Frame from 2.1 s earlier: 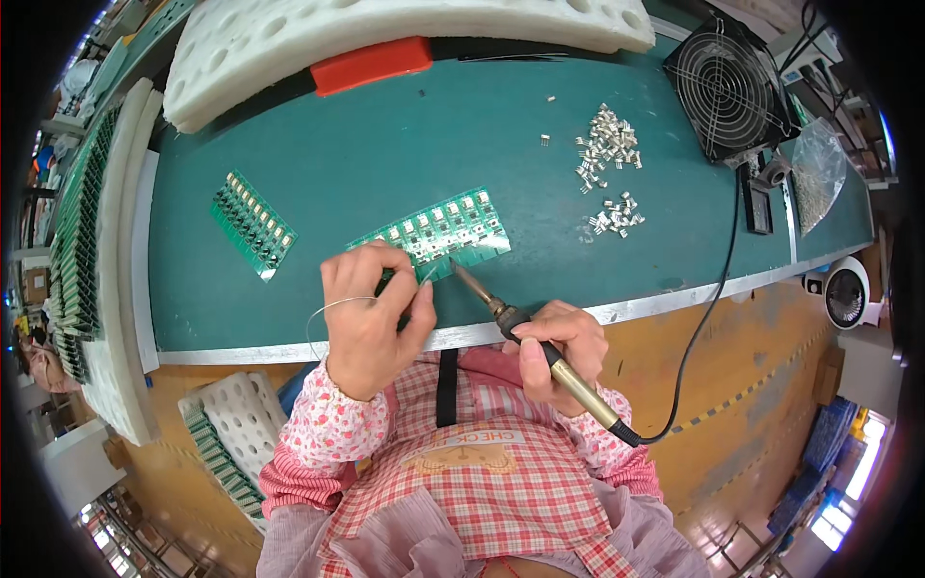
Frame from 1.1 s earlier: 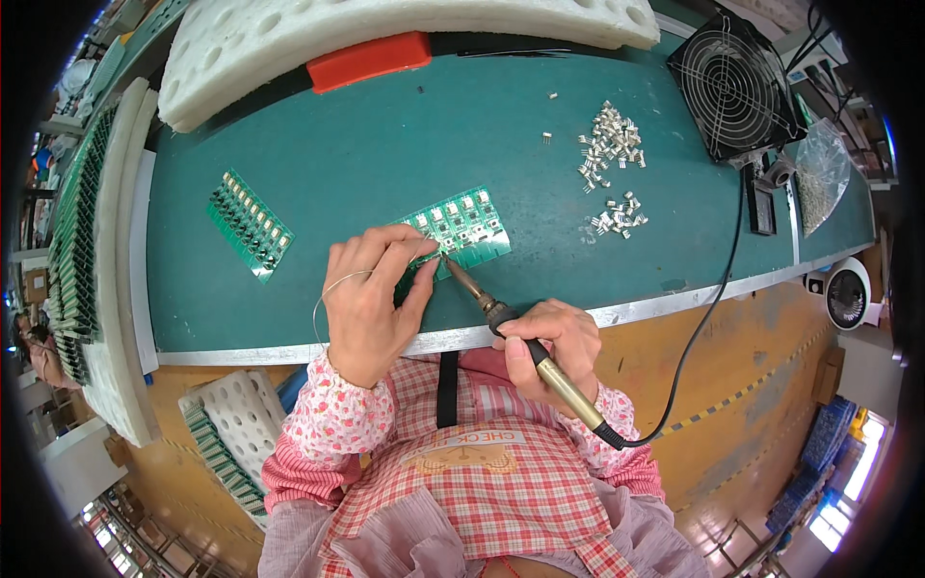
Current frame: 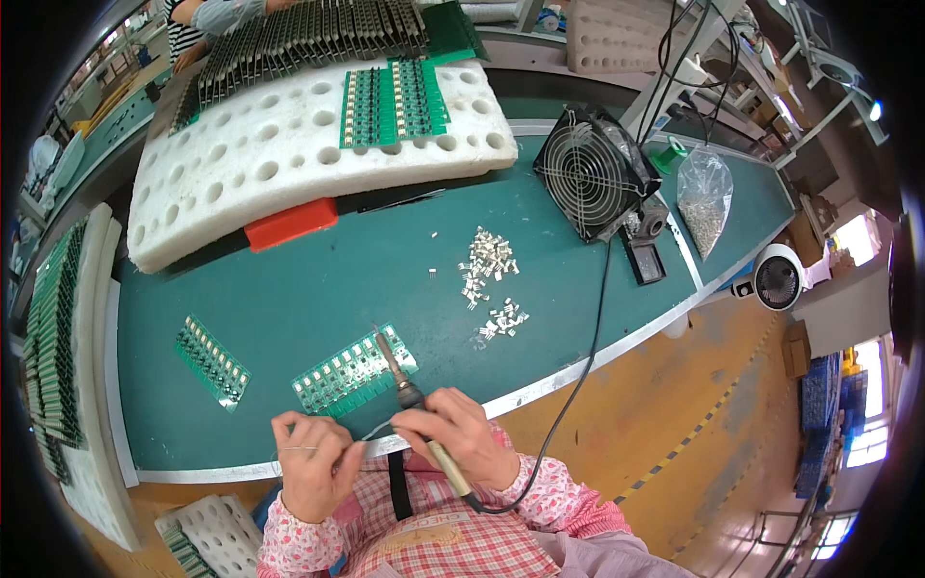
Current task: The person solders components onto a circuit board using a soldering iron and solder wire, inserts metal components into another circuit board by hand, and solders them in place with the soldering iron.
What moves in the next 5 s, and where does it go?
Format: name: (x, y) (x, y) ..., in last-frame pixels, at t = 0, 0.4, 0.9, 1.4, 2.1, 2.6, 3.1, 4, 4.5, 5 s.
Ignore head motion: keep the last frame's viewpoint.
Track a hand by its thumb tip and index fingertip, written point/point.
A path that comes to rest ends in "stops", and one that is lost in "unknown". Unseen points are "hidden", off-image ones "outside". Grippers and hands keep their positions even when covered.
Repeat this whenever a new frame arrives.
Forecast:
soldering iron with gold handle: (419, 413) (451, 417) (438, 421) (433, 423) (445, 428) (430, 429) (421, 427) (435, 433) (419, 433) (413, 432)
thin solder wire: (315, 447) (297, 413) (300, 418) (299, 398) (296, 395) (287, 427) (295, 418) (288, 403) (285, 425) (292, 418)
left hand: (361, 446)/(346, 450) (352, 404)/(343, 414) (357, 407)/(347, 412) (351, 389)/(347, 381) (350, 386)/(350, 375) (338, 413)/(331, 420) (347, 405)/(338, 411) (340, 392)/(338, 387) (336, 415)/(327, 423) (339, 407)/(331, 412)
right hand: (403, 432)/(402, 421) (444, 423)/(452, 415) (427, 428)/(434, 418) (422, 429)/(428, 422) (439, 433)/(442, 427) (429, 433)/(429, 424) (413, 433)/(419, 426) (425, 440)/(429, 433) (415, 438)/(416, 428) (407, 436)/(410, 428)

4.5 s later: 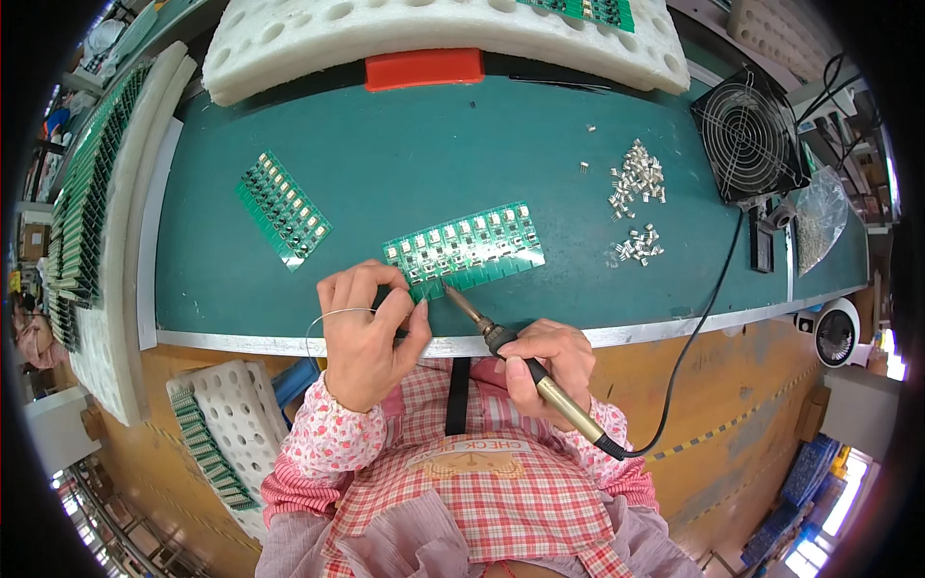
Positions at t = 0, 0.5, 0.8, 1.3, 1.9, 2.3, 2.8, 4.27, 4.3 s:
soldering iron with gold handle: (515, 351) (506, 347) (505, 348) (519, 359) (494, 332) (526, 323) (502, 353) stops
thin solder wire: (348, 309) (359, 301) (349, 290) (348, 293) (374, 347) (310, 315) (333, 306) (338, 284) (338, 283)
green circuit board panel: (464, 251) (461, 249) (466, 248) (469, 251) (447, 262) (447, 262) (447, 262) (460, 250) (459, 252)
left hand: (414, 307)/(402, 315) (420, 298)/(410, 303) (417, 289)/(419, 269) (416, 292)/(418, 273) (443, 359)/(432, 354) (371, 311)/(358, 327) (407, 314)/(387, 327) (402, 287)/(403, 276) (402, 287)/(403, 276)
right hand: (508, 356)/(514, 345) (496, 351)/(504, 342) (492, 352)/(501, 345) (504, 363)/(514, 357) (467, 359)/(464, 339) (504, 328)/(513, 320) (497, 355)/(503, 349) (490, 364)/(495, 361) (491, 362)/(496, 359)

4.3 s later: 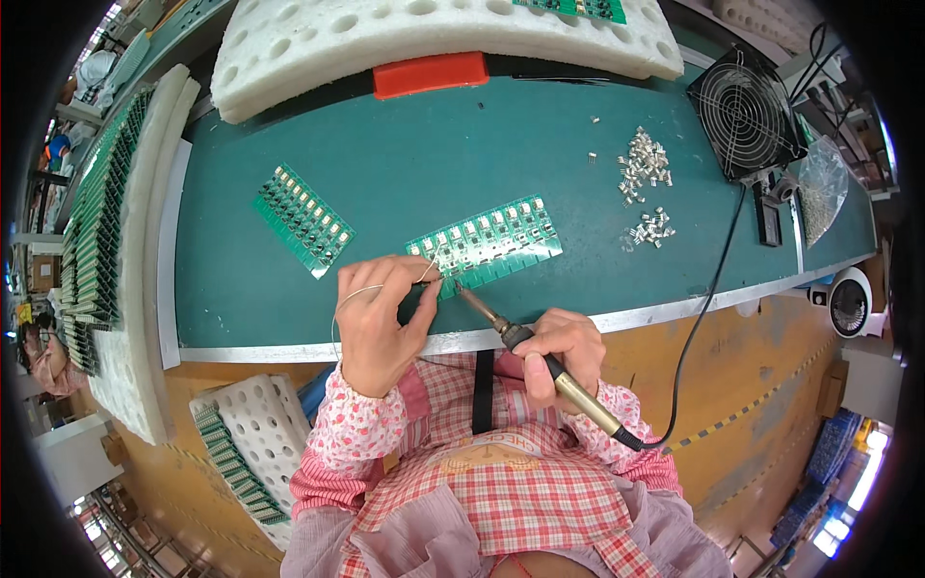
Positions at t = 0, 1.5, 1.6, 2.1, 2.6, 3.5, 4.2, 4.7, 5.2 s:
soldering iron with gold handle: (530, 350) (506, 353) (511, 355) (548, 240) (572, 218) (583, 293) (749, 327) (652, 254) (656, 254)
thin solder wire: (364, 288) (350, 303) (350, 301) (352, 296) (346, 300) (444, 288) (386, 247) (384, 234) (380, 215)
green circuit board panel: (484, 247) (484, 248) (484, 247) (476, 248) (500, 222) (502, 248) (491, 254) stops
left hand: (427, 288)/(428, 277) (416, 294)/(415, 280) (414, 294)/(415, 282) (415, 292)/(412, 277) (406, 283)/(398, 299) (492, 335)/(511, 313) (453, 231)/(445, 252) outside (468, 218)/(456, 241)
right hand: (521, 353)/(526, 350) (493, 353)/(500, 350) (499, 356)/(505, 355) (516, 288)/(529, 235) (512, 254)/(580, 186) (551, 315)/(561, 289) (712, 332)/(729, 311) (623, 265)/(637, 241) (629, 259)/(644, 237)

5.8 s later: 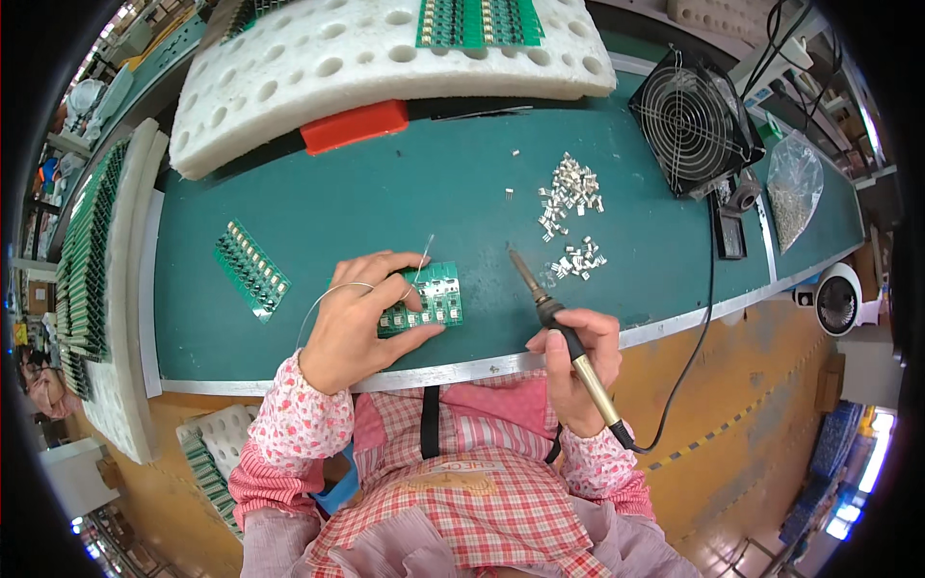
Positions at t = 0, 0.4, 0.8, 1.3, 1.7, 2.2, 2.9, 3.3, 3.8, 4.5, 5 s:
soldering iron with gold handle: (561, 329) (525, 352) (519, 353) (513, 354) (527, 355) (532, 345) (524, 346) (529, 352) (510, 348) (524, 362) (500, 355)
thin solder wire: (351, 285) (362, 269) (367, 268) (372, 264) (350, 274) (356, 295) (365, 285) (363, 281) (367, 281) (351, 287) (355, 286)
green circuit board panel: (405, 299) (420, 297) (415, 297) (415, 297) (407, 301) (424, 306) (427, 304) (427, 305) (423, 306) stops
left hand: (425, 327)/(408, 309) (423, 309)/(397, 322) (426, 317)/(400, 324) (432, 310)/(406, 320) (416, 336)/(401, 303) (423, 318)/(404, 317) (430, 313)/(412, 320) (425, 315)/(406, 321) (428, 314)/(409, 321) (413, 319)/(394, 326) (420, 319)/(402, 324)
right hand: (541, 334)/(553, 317) (509, 357)/(526, 346) (501, 360)/(517, 348) (500, 360)/(516, 350) (509, 360)/(526, 347) (520, 347)/(529, 343) (516, 351)/(523, 343) (523, 356)/(530, 346) (508, 350)/(517, 342) (519, 365)/(528, 355) (497, 357)/(503, 352)

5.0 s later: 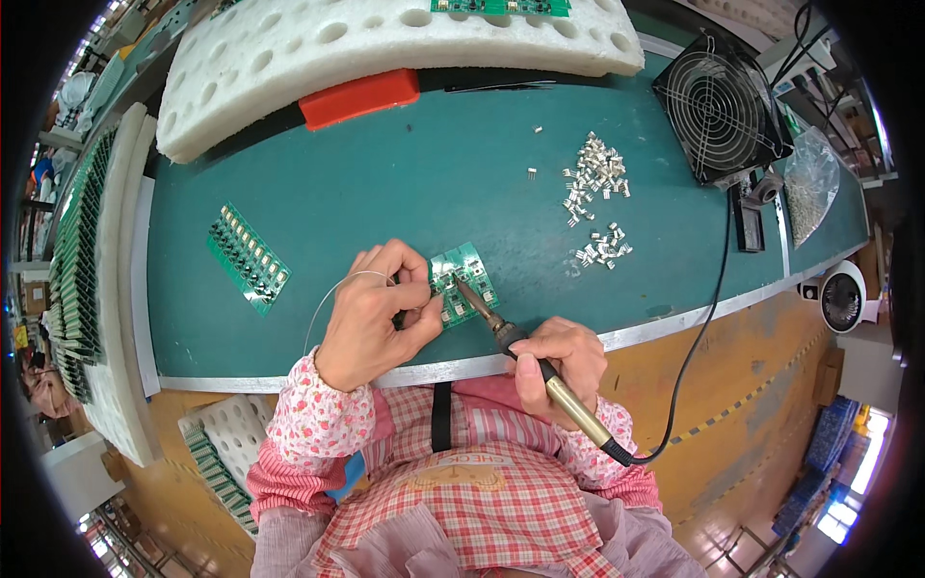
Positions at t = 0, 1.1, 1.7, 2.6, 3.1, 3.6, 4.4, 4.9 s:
soldering iron with gold handle: (522, 350) (511, 338) (512, 354) (516, 369) (494, 360) (492, 367) (479, 366) (491, 376)
thin solder wire: (361, 273) (356, 355) (339, 305) (328, 314) (335, 310) (330, 314) (330, 309) (316, 315)
left hand: (432, 308)/(413, 314) (433, 374)/(409, 369) (404, 325)/(387, 340) (393, 330)/(375, 350) (406, 323)/(391, 327) (398, 324)/(382, 339) (393, 322)/(376, 336) (379, 331)/(364, 345)
right hand: (518, 351)/(525, 346) (483, 363)/(483, 351) (499, 357)/(510, 352) (515, 371)/(520, 362) (482, 361)/(491, 357) (485, 367)/(491, 360) (465, 368)/(472, 365) (485, 377)/(494, 371)

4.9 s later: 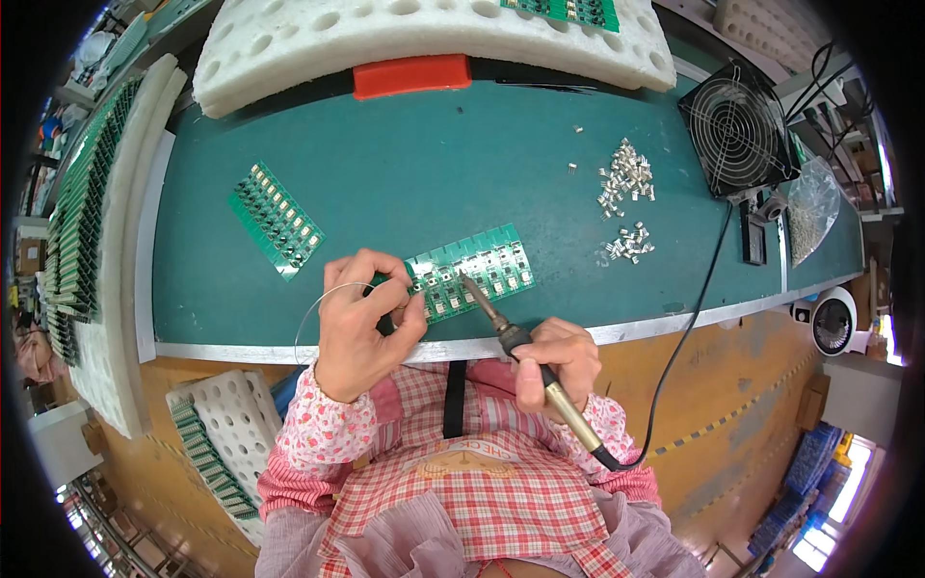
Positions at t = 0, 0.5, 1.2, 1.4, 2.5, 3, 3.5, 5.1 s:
soldering iron with gold handle: (526, 354) (503, 351) (521, 361) (513, 363) (507, 368) (474, 359) (474, 362) (484, 343)
thin solder wire: (347, 283) (351, 281) (338, 289) (335, 289) (327, 291) (333, 287) (331, 289) (357, 361)
left hand: (411, 305)/(395, 317) (414, 303)/(399, 313) (402, 307)/(388, 311) (399, 311)/(386, 312) (389, 309)/(378, 312) (393, 307)/(381, 313) (389, 308)/(375, 310) (407, 358)/(400, 362)
right hand: (520, 355)/(529, 349) (498, 353)/(504, 345) (506, 364)/(516, 360) (501, 364)/(511, 360) (496, 369)/(505, 364) (466, 361)/(475, 350) (463, 365)/(470, 358) (459, 364)/(460, 352)

